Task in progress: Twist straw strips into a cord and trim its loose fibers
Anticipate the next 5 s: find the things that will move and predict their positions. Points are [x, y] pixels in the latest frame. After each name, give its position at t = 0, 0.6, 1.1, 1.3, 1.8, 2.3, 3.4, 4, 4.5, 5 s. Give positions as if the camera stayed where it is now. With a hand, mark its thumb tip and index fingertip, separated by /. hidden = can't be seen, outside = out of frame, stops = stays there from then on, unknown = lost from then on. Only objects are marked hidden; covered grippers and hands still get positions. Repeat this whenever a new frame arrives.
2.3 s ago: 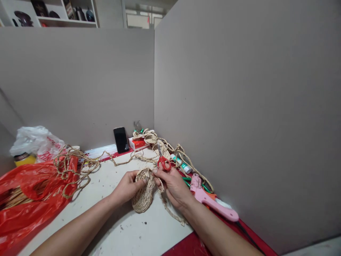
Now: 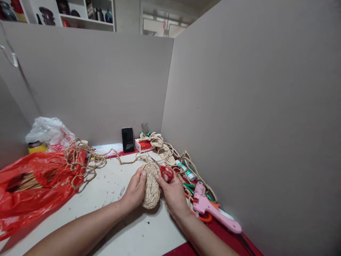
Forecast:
small red-handled scissors: [165, 171] [177, 151] [173, 144] [159, 141] [118, 165] [127, 167] [157, 164] [146, 171] [145, 169] [140, 174]
woven straw sole: [150, 185] [162, 161] [158, 156] [151, 165] stops
long braided straw cord: [120, 161] [128, 162] [111, 144] [89, 121] [23, 79] [91, 196] [104, 190] [119, 181] [44, 95] [47, 90]
left hand: [149, 171]/[152, 166] [127, 156]/[126, 156] [103, 146]/[103, 148] [79, 123]/[79, 125] outside [104, 150]/[100, 153] [125, 176]/[123, 176] [119, 180]/[119, 182] [18, 3]/[27, 11] outside
right hand: [157, 175]/[166, 181] [167, 152]/[176, 157] [170, 142]/[171, 141] [156, 142]/[155, 145] [110, 173]/[115, 170] [125, 174]/[120, 176] [152, 162]/[154, 166] [140, 171]/[144, 169] [139, 172]/[140, 173] [132, 177]/[135, 181]

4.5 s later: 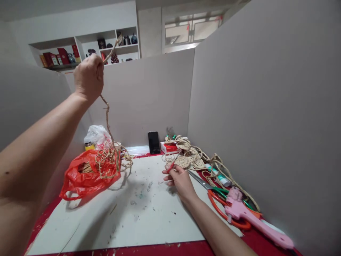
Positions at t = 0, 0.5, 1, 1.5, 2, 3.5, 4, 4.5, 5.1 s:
small red-handled scissors: [172, 165] [167, 168] [154, 180] [163, 175] [157, 181] [155, 193] [156, 191] [155, 192] [157, 186]
long braided straw cord: [107, 110] [111, 107] [127, 197] [139, 199] [139, 203] [141, 188] [141, 186] [142, 185] [142, 183]
left hand: [102, 68]/[103, 69] [109, 65]/[113, 62] [137, 178]/[138, 175] [142, 186]/[146, 187] [144, 191]/[148, 193] [141, 185]/[145, 187] [141, 183]/[146, 185] stops
right hand: [166, 166]/[167, 168] [161, 169]/[163, 174] [148, 183]/[155, 192] [157, 175]/[157, 177] [152, 181]/[153, 187] [155, 198]/[163, 199] [158, 195]/[163, 201] [156, 197]/[163, 200] [155, 190]/[162, 200]

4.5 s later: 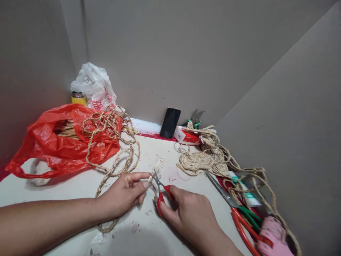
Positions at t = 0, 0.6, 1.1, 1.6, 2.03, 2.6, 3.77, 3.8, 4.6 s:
small red-handled scissors: [161, 190] [168, 186] [154, 164] [166, 158] [171, 156] [155, 180] [157, 186] [157, 187] [161, 183]
long braided straw cord: [148, 181] [150, 177] [147, 178] [152, 175] [144, 167] [143, 167] [143, 172] stops
left hand: [153, 183]/[153, 178] [150, 180]/[152, 175] [151, 187]/[149, 172] [151, 181]/[148, 185] [143, 174]/[142, 176] [142, 172]/[142, 173] [145, 177]/[143, 175] [145, 177]/[143, 175] [145, 173]/[142, 176]
right hand: [162, 199]/[171, 203] [166, 191]/[173, 206] [148, 164]/[158, 179] [159, 159]/[161, 169] [162, 158]/[165, 169] [157, 186]/[165, 188] [160, 192]/[169, 197] [160, 192]/[169, 197] [163, 189]/[172, 195]

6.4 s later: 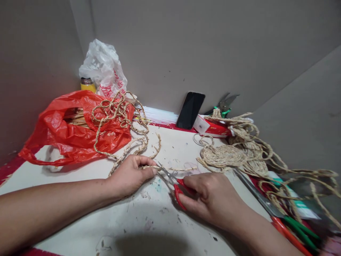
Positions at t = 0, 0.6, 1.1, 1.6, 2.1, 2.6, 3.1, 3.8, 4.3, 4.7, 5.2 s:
small red-handled scissors: [176, 184] [176, 181] [174, 181] [173, 180] [174, 178] [170, 179] [181, 172] [181, 172] [177, 178] [175, 180] [175, 182]
long braided straw cord: [158, 168] [157, 164] [158, 165] [158, 163] [160, 161] [160, 164] [159, 160] [159, 161] [157, 161] stops
left hand: [162, 172]/[157, 172] [162, 165]/[156, 168] [161, 166]/[158, 169] [164, 167]/[159, 167] [163, 165]/[160, 165] [163, 167]/[160, 167] [159, 165]/[158, 163] [158, 161]/[156, 164] [155, 159]/[154, 162] stops
right hand: [181, 192]/[195, 200] [180, 188]/[192, 195] [177, 188]/[188, 196] [176, 186]/[187, 193] [177, 183]/[187, 192] [173, 185]/[185, 194] [181, 179]/[196, 194] [181, 180]/[195, 193] [180, 187]/[193, 196] [178, 188]/[191, 195] [178, 192]/[190, 198]

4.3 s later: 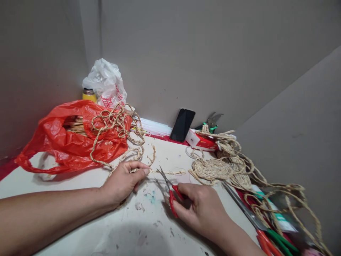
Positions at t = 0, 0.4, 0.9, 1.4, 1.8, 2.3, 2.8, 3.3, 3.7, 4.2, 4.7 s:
small red-handled scissors: [170, 190] [169, 192] [169, 194] [167, 195] [165, 193] [165, 195] [167, 195] [166, 195] [167, 192] [184, 192] [168, 190]
right hand: [174, 199]/[186, 208] [172, 200]/[184, 207] [172, 204]/[183, 211] [171, 205]/[182, 213] [170, 205]/[180, 210] [168, 206]/[180, 212] [170, 205]/[182, 212] [170, 204]/[182, 212] [171, 200]/[183, 210] [179, 199]/[189, 212] [171, 200]/[181, 209]

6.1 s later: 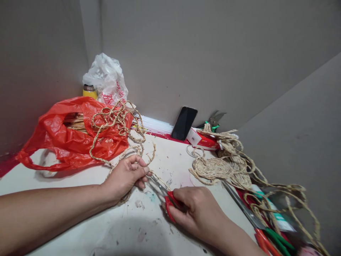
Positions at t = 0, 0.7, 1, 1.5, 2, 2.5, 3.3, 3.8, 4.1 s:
small red-handled scissors: [168, 196] [171, 184] [170, 188] [174, 192] [177, 189] [169, 189] [168, 194] [168, 194] [169, 198]
long braided straw cord: [151, 174] [153, 169] [150, 172] [152, 172] [150, 174] [150, 176] [150, 181] [150, 180] [152, 182]
left hand: [152, 167]/[144, 167] [153, 175]/[148, 170] [153, 175]/[150, 171] [154, 173]/[148, 172] [153, 179]/[150, 174] [153, 180]/[152, 172] [153, 182]/[153, 176] [153, 183]/[154, 177] [157, 188]/[154, 183]
right hand: [171, 203]/[182, 213] [174, 193]/[186, 203] [172, 197]/[185, 207] [169, 200]/[191, 212] [171, 200]/[191, 208] [173, 200]/[182, 204] [171, 202]/[182, 211] [171, 203]/[183, 213] [172, 207]/[185, 216]

